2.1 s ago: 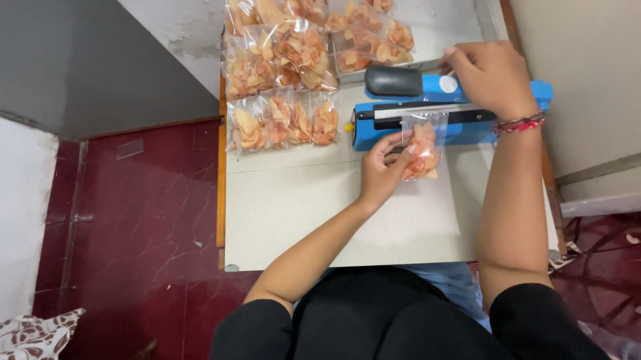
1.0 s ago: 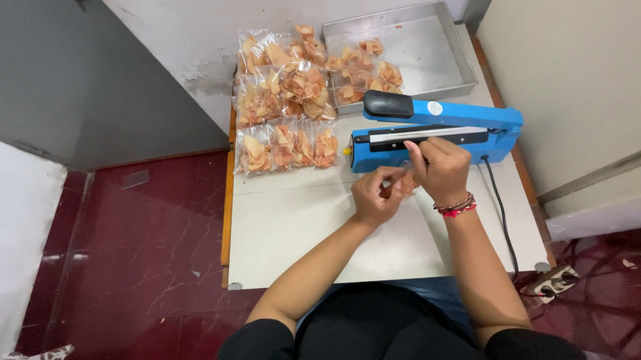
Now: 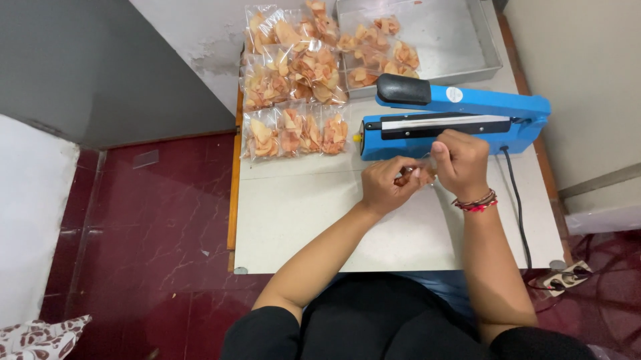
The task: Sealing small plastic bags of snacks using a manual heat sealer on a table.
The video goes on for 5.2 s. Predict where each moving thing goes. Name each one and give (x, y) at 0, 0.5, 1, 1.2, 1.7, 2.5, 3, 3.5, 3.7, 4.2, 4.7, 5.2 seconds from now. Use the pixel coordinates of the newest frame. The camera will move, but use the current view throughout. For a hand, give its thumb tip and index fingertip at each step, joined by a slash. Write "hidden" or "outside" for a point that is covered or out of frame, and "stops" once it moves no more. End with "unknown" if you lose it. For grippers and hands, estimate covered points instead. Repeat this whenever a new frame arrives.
small clear bag of orange chips: (421, 174) (419, 168) (413, 164) (414, 165) (406, 161) (399, 158) (335, 139) (321, 121) (321, 123) (330, 125) (328, 114) (330, 113)
small clear bag of orange chips: (405, 55) (405, 55) (405, 55) (405, 55) (405, 55) (405, 55) (405, 55) (405, 55) (405, 55) (405, 55) (405, 55) (412, 30)
left hand: (418, 169)/(415, 167) (410, 163)/(412, 158) (404, 158)/(405, 154) (406, 160)/(408, 156) (397, 154)/(399, 151) (406, 158)/(395, 149) (348, 142)/(326, 132) (333, 121)/(311, 106) (332, 121)/(311, 110) (345, 132)/(344, 122) (350, 131)/(351, 127) (351, 132)/(351, 127)
right hand: (433, 137)/(442, 163) (456, 127)/(444, 155) (427, 134)/(423, 128) (413, 143)/(415, 144) (420, 141)/(419, 140) (420, 143)/(424, 133) (421, 139)/(423, 123) (415, 143)/(416, 135) (412, 144)/(413, 137) (451, 95)/(441, 96) (409, 41)/(397, 50) outside

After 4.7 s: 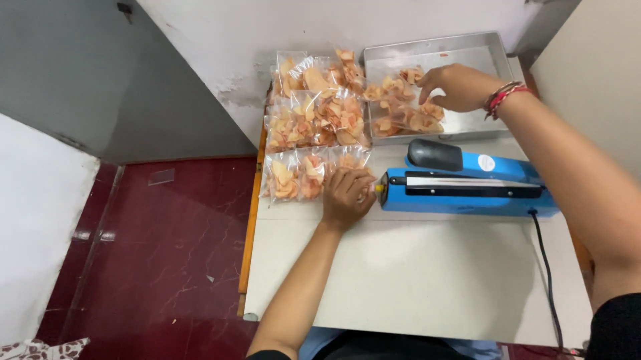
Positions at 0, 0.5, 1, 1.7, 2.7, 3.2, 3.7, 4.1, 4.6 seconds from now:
small clear bag of orange chips: (430, 111) (438, 94) (483, 203) (433, 227) (438, 224) (437, 223) (435, 224) (438, 225) (438, 215)
left hand: (371, 184)/(372, 180) (372, 186)/(372, 181) (437, 261)/(417, 201) (446, 247)/(443, 218) (443, 245)/(434, 222) (446, 238)/(437, 226) (446, 240)/(435, 223) (438, 221)/(439, 221) (436, 210)/(439, 214)
right hand: (433, 99)/(421, 105) (462, 63)/(441, 62) (565, 179)/(529, 167) (447, 214)/(449, 211) (454, 210)/(453, 213) (451, 213)/(450, 212) (455, 207)/(453, 208) (459, 204)/(459, 203) (500, 185)/(511, 173)

